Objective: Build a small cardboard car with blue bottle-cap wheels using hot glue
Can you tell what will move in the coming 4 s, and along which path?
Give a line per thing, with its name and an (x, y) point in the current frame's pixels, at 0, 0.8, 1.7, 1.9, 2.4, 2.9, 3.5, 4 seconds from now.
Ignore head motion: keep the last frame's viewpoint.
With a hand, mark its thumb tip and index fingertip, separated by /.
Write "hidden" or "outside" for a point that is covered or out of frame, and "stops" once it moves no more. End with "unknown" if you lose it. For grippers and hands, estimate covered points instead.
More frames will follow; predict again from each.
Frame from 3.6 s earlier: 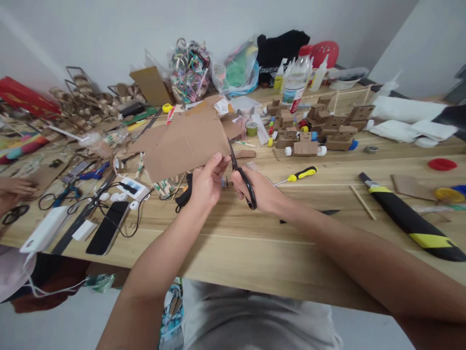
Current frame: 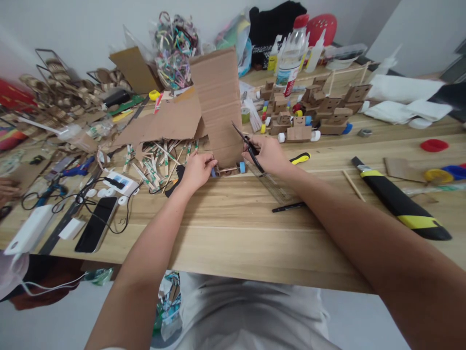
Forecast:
black scissors: (249, 147) (247, 150) (247, 147) (247, 148) (256, 131) (232, 163) stops
long cardboard sheet: (220, 109) (218, 110) (218, 104) (220, 110) (222, 71) (166, 96) (179, 99) (176, 93)
left hand: (214, 162)/(208, 170) (214, 162)/(210, 171) (214, 161)/(211, 168) (216, 162)/(212, 169) (221, 147)/(215, 151) (201, 135)/(194, 137) (212, 138)/(205, 139) (212, 137)/(207, 141)
right hand: (243, 155)/(245, 155) (242, 156)/(243, 156) (241, 155)/(244, 155) (242, 155)/(245, 156) (235, 144)/(243, 141) (216, 158)/(233, 175) (207, 160)/(224, 177) (202, 159)/(231, 179)

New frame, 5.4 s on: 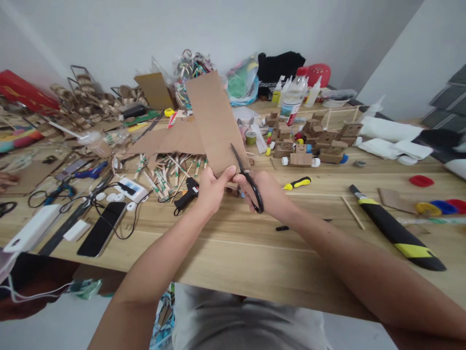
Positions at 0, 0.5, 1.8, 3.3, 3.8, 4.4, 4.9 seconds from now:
black scissors: (246, 177) (238, 183) (237, 178) (234, 181) (237, 176) (246, 175) (256, 174)
long cardboard sheet: (216, 123) (202, 136) (206, 141) (208, 146) (211, 144) (208, 149) (191, 144)
left hand: (241, 165)/(232, 167) (218, 152)/(210, 152) (221, 153)/(213, 156) (217, 151)/(211, 153) (222, 154)/(217, 157) (211, 146)/(191, 163) (193, 141)/(182, 159)
right hand: (218, 171)/(245, 195) (223, 177)/(240, 199) (221, 174)/(231, 197) (219, 178)/(237, 195) (220, 171)/(242, 192) (231, 177)/(254, 193) (245, 188)/(252, 190)

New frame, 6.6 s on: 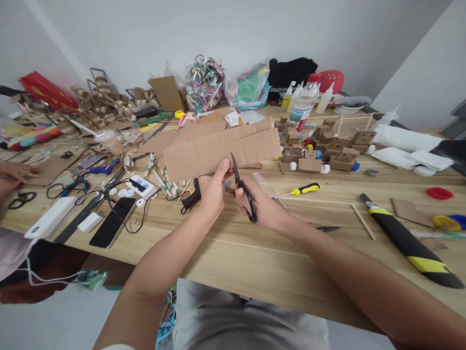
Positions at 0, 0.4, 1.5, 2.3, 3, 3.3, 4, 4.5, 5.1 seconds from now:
black scissors: (242, 187) (241, 188) (247, 183) (248, 183) (254, 180) (253, 180) (314, 133) (338, 124) (331, 123)
long cardboard sheet: (221, 151) (222, 151) (226, 155) (229, 154) (237, 158) (238, 158) (221, 149) (254, 134) (236, 154)
left hand: (232, 156)/(221, 161) (236, 158)/(223, 161) (242, 162)/(226, 169) (241, 161)/(226, 166) (246, 163)/(235, 174) (246, 166)/(233, 175) (229, 154)/(219, 163) (238, 170)/(227, 185) (235, 165)/(221, 169)
right hand: (227, 187)/(236, 197) (226, 185)/(237, 200) (233, 180)/(242, 201) (234, 180)/(242, 199) (233, 175)/(243, 197) (231, 174)/(244, 196) (264, 147)/(290, 149) (289, 142)/(307, 137) (264, 156)/(299, 154)

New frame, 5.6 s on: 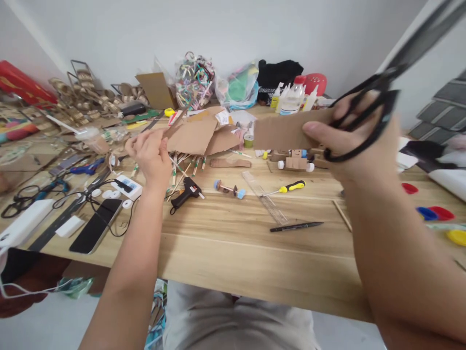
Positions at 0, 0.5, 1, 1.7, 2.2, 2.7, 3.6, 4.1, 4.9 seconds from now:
black scissors: (386, 83) (273, 151) (259, 180) (276, 180) stops
small cardboard rectangle: (290, 130) (233, 163) (209, 157) (217, 164) (223, 176) (236, 167) (231, 179) (233, 178) (237, 179)
left hand: (167, 135)/(167, 133) (233, 166)/(224, 164) (206, 155)/(199, 142) (209, 154)/(202, 145) (218, 168)/(217, 156) (216, 175)/(222, 168) (224, 200)/(223, 186) (224, 199)/(223, 190) (226, 199)/(224, 192)
right hand: (290, 121)/(335, 122) (243, 162)/(261, 163) (255, 183)/(265, 181) (240, 193)/(231, 190) (228, 181)/(225, 177) (236, 177)/(239, 177) (237, 184)/(235, 187) (240, 184)/(238, 188) (244, 185)/(244, 190)

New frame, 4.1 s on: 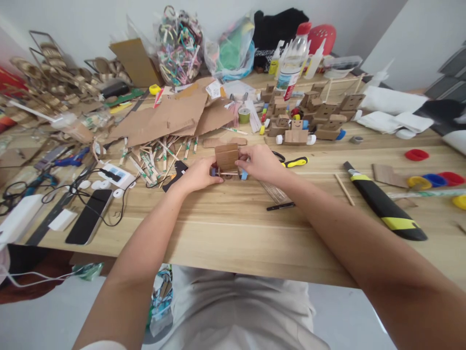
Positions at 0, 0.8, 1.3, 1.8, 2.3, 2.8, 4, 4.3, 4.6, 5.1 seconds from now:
small cardboard rectangle: (227, 157) (232, 159) (230, 160) (230, 160) (230, 160) (230, 159) (234, 143) (235, 142) stops
left hand: (220, 180)/(219, 171) (222, 181)/(220, 174) (223, 181)/(219, 175) (224, 180)/(217, 176) (223, 180)/(219, 176) (226, 178)/(220, 172) (221, 155)/(222, 163) (220, 153)/(221, 161) (220, 152)/(221, 161) (222, 148)/(218, 162)
right hand: (236, 163)/(233, 168) (240, 165)/(240, 169) (238, 165)/(239, 172) (236, 163)/(238, 170) (235, 166)/(236, 173) (229, 163)/(231, 167) (230, 153)/(225, 150) (228, 151)/(223, 150) stops

